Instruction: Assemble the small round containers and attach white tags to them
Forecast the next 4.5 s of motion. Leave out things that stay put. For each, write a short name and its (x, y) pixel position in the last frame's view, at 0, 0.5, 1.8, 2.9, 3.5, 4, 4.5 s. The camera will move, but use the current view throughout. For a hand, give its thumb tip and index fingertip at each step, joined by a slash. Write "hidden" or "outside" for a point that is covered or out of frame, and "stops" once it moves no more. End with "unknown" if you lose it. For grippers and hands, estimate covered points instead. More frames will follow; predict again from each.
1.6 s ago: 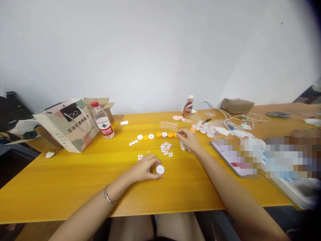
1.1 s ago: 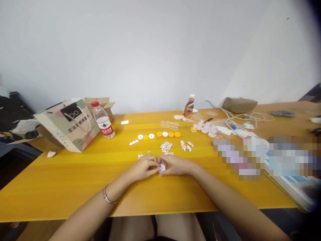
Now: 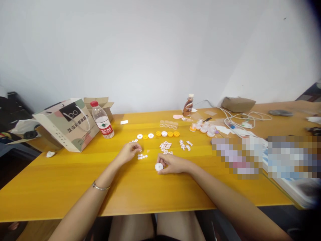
tiny white round piece: hidden hidden hidden hidden hidden (159, 167) (147, 158)
left hand: (140, 149)/(141, 151) (145, 152)/(145, 153) (163, 169)/(161, 168) (147, 154)/(147, 155) (159, 168)/(157, 166) (159, 168)/(157, 168) (145, 149)/(145, 150)

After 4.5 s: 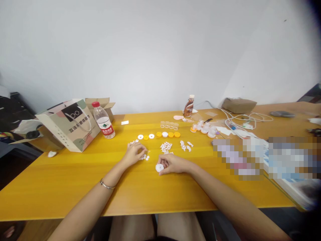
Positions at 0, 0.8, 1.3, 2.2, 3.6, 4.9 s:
white disc with center hole: (160, 167) (159, 159) (146, 141) (136, 137) stops
orange round container base: hidden hidden hidden hidden (205, 129) (154, 163)
clear plastic dome lid: hidden hidden hidden hidden (205, 126) (159, 159)
left hand: (146, 149)/(146, 151) (153, 158)/(156, 155) (143, 146)/(145, 145) (136, 137)/(136, 139) (132, 143)/(133, 144) (158, 166)/(156, 165)
right hand: (160, 176)/(160, 166) (160, 164)/(159, 159) (161, 154)/(159, 148) (165, 147)/(163, 145) (202, 128)/(203, 123) (158, 164)/(156, 154)

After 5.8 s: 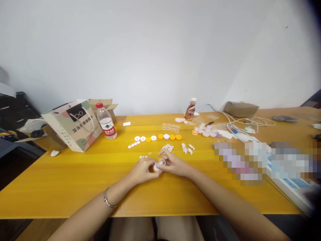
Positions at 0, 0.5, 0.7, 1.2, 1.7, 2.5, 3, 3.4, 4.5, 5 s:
orange round container base: (157, 167) (159, 169) (158, 169) (159, 170) (157, 168) (155, 166) (155, 164) (155, 166) (161, 169) (163, 173)
clear plastic dome lid: (161, 163) (163, 164) (163, 165) (163, 164) (162, 162) (183, 131) (177, 129) (181, 131) stops
white round cap: (158, 166) (160, 167) (159, 169) (160, 170) (159, 168) (157, 165) (158, 163) (157, 165) (163, 168) (163, 172)
small white patterned tag: hidden hidden hidden hidden hidden (159, 161) (159, 159) (158, 163) (170, 143) (165, 148)
left hand: (159, 172)/(159, 170) (159, 173)/(160, 171) (158, 173)/(159, 173) (160, 173)/(160, 173) (160, 172)/(158, 169) (157, 167)/(158, 166) (157, 166)/(158, 164) (158, 169)/(158, 167) (165, 174)/(165, 170) (164, 179)/(165, 170)
right hand: (160, 167)/(159, 159) (163, 171)/(159, 167) (163, 172)/(159, 168) (159, 169)/(160, 163) (159, 162)/(161, 162) (184, 131)/(183, 127) (175, 130)/(176, 127) (158, 167)/(155, 165) (170, 144)/(169, 143) (164, 150)/(165, 147)

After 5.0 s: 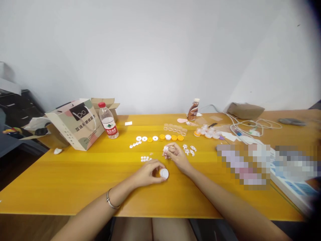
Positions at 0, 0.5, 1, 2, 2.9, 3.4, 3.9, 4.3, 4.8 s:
small white patterned tag: (166, 149) (161, 156) (160, 160) (160, 162) (161, 162) (160, 160) (160, 158) (161, 158) (162, 156)
left hand: (165, 180)/(166, 171) (160, 164)/(160, 159) (159, 164)/(161, 159) (158, 164)/(161, 158) (157, 164)/(161, 159) (157, 161)/(158, 156) (156, 160)/(158, 155) (155, 161)/(159, 155) (152, 156)/(153, 152)
right hand: (165, 151)/(167, 148) (163, 158)/(163, 154) (163, 161)/(163, 156) (161, 159)/(159, 161) (161, 160)/(157, 161) (161, 159)/(158, 159) (161, 158)/(159, 156) (160, 162)/(160, 157) (162, 158)/(162, 155)

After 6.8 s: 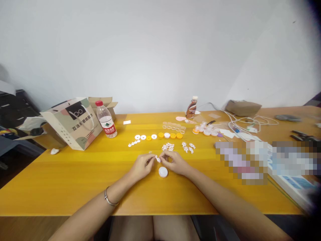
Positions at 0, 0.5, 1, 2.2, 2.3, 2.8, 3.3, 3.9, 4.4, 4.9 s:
small white patterned tag: (158, 159) (161, 160) (160, 158) (160, 159) (160, 159) (169, 146) hidden hidden hidden hidden
small white plastic piece: hidden (158, 158) (156, 158) (155, 158) (155, 158) (152, 157) (154, 157) (162, 159) (189, 144) (188, 144)
left hand: (155, 158)/(158, 161) (156, 159)/(158, 164) (157, 158)/(158, 164) (156, 161)/(153, 166) (154, 161)/(151, 166) (151, 160)/(149, 163) (153, 159)/(151, 165) (159, 161)/(160, 163) (157, 161)/(159, 164) (163, 179)/(162, 167)
right hand: (160, 159)/(160, 161) (161, 158)/(161, 161) (159, 162)/(157, 156) (159, 162)/(156, 160) (160, 161)/(158, 158) (169, 148)/(168, 146) (167, 152)/(165, 147) (164, 157)/(163, 158) (191, 144)/(190, 142) (188, 142)/(190, 144)

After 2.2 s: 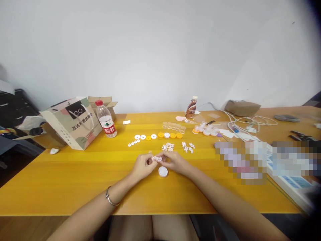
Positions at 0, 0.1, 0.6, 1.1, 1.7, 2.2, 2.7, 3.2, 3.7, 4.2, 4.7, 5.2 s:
white round cap: (163, 171) (163, 171) (163, 171) (163, 171) (163, 171) (163, 171) (163, 172) (162, 170) (173, 141) (187, 136) (185, 136) (185, 136)
small white patterned tag: (160, 159) (159, 159) (169, 146) hidden hidden hidden hidden hidden hidden hidden hidden hidden
small white plastic piece: (154, 158) (154, 158) (152, 157) (153, 157) (161, 159) (189, 144) (187, 144) hidden hidden hidden hidden hidden
left hand: (156, 161)/(152, 166) (154, 161)/(151, 165) (151, 160)/(148, 163) (153, 159)/(150, 164) (159, 161)/(160, 162) (157, 161)/(158, 164) (162, 179)/(162, 167) (162, 178)/(161, 169) (160, 176)/(160, 170) (160, 174)/(162, 168) (161, 173)/(162, 167) (162, 175)/(164, 170)
right hand: (159, 162)/(156, 160) (160, 160)/(158, 158) (169, 148)/(168, 145) (167, 152)/(165, 147) (164, 157)/(162, 158) (191, 144)/(190, 142) (188, 142)/(189, 144) (164, 180)/(163, 168) (175, 145)/(175, 141) (186, 139)/(188, 140) (187, 133)/(188, 132) (166, 167)/(165, 159)

